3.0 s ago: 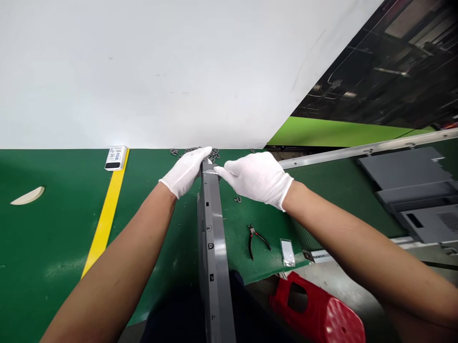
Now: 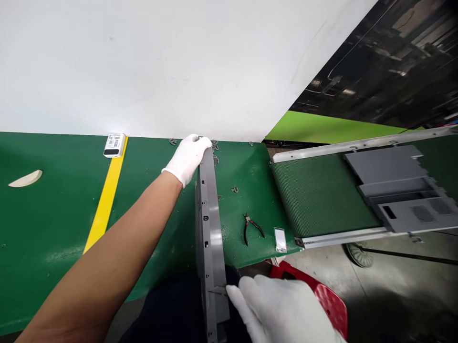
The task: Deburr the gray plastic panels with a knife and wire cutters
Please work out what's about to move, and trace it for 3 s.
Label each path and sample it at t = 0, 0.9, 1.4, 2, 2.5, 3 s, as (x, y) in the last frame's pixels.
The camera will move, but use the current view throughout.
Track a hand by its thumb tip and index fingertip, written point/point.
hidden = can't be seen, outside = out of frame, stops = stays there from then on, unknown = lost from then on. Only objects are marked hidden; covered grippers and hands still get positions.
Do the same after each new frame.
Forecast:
gray plastic panel: (210, 243) (210, 244) (210, 244) (211, 244) (211, 245) (226, 240)
slim utility knife: (222, 291) (220, 293) (220, 295) (221, 303) (229, 300) (263, 270)
right hand: (239, 287)/(258, 314) (233, 288)/(257, 311) (233, 290)/(259, 312) (235, 294)/(258, 316) (238, 294)/(248, 313) (242, 269)/(257, 285)

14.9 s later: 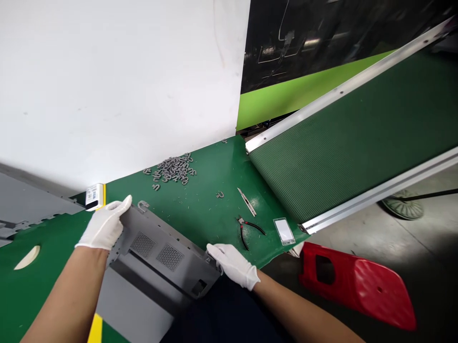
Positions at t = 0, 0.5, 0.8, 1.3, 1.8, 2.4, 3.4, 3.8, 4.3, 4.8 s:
gray plastic panel: (147, 276) (161, 270) (154, 272) (154, 272) (156, 273) (156, 275) (157, 276) (156, 276) (156, 276) (163, 272)
red and black wire cutters: (246, 228) (243, 227) (243, 230) (223, 252) (222, 255) (221, 254) (221, 252) (226, 251) (232, 246) (189, 225)
right hand: (209, 244)/(218, 261) (245, 242)/(252, 220) (249, 242)/(247, 234) (235, 263)/(226, 253) (228, 260)/(226, 257) (222, 256)/(226, 258) (224, 256)/(225, 256) (229, 254)/(231, 255) (228, 248)/(232, 253) (183, 225)/(191, 232)

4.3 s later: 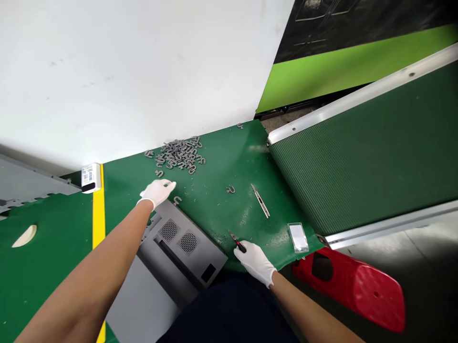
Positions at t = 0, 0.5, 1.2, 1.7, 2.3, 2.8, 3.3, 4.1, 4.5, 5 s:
gray plastic panel: (159, 272) (166, 270) (160, 272) (160, 274) (159, 274) (158, 273) (156, 272) (138, 285) (150, 275) (162, 265)
red and black wire cutters: (238, 244) (193, 217) (187, 213) (186, 212) (187, 213) (186, 211) (191, 210) (249, 245) (243, 249) (248, 244)
left hand: (176, 183)/(173, 185) (183, 197)/(180, 205) (183, 198)/(181, 205) (183, 198)/(180, 206) (183, 198)/(181, 205) (183, 198)/(180, 205) (176, 189)/(177, 194) (158, 275)/(162, 255) unknown
right hand: (237, 249)/(240, 255) (189, 221)/(197, 228) (183, 215)/(191, 223) (179, 214)/(190, 222) (180, 212)/(192, 221) (177, 210)/(189, 220) (188, 209)/(196, 221) (247, 230)/(245, 244) (240, 233)/(239, 248) (243, 227)/(244, 241)

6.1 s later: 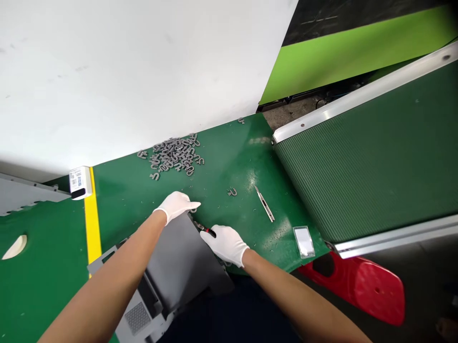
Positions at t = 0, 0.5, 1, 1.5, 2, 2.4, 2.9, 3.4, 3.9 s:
gray plastic panel: (166, 276) (160, 292) (156, 300) (155, 301) (155, 300) (155, 300) (156, 296) (163, 288) (159, 281)
red and black wire cutters: (206, 231) (200, 234) (198, 239) (195, 238) (195, 236) (193, 238) (195, 230) (223, 230) (245, 240)
left hand: (201, 205)/(190, 212) (198, 210)/(186, 222) (197, 218)/(185, 231) (197, 219)/(189, 230) (196, 217)/(188, 228) (196, 218)/(188, 229) (199, 218)/(192, 224) (184, 198)/(183, 202) (169, 203)/(167, 208)
right hand: (204, 232)/(212, 240) (195, 237)/(203, 242) (193, 246)/(202, 249) (190, 244)/(202, 245) (189, 241)/(201, 243) (186, 240)/(197, 243) (187, 234)/(199, 237) (221, 228)/(225, 245) (242, 238)/(244, 255)

